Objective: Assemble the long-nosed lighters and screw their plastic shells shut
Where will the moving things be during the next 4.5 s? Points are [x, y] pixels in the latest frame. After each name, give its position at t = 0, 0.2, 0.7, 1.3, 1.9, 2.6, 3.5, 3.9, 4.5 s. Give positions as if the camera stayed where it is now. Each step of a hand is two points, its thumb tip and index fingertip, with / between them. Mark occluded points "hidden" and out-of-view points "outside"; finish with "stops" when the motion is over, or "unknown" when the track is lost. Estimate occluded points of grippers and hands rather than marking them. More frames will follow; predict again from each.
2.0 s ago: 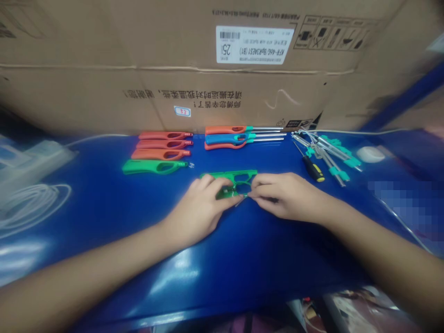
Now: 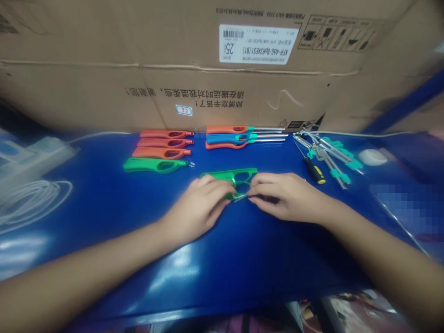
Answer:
small teal plastic trigger: hidden hidden hidden hidden [262, 172] [259, 179] [241, 196] stops
right hand: [254, 199]/[247, 198] [252, 196]/[243, 191] [263, 181]/[254, 176] [313, 156]/[307, 154] [266, 168]/[265, 166] [267, 179]/[267, 183] [254, 199]/[254, 202] [254, 199]/[254, 202] [252, 201]/[250, 203]

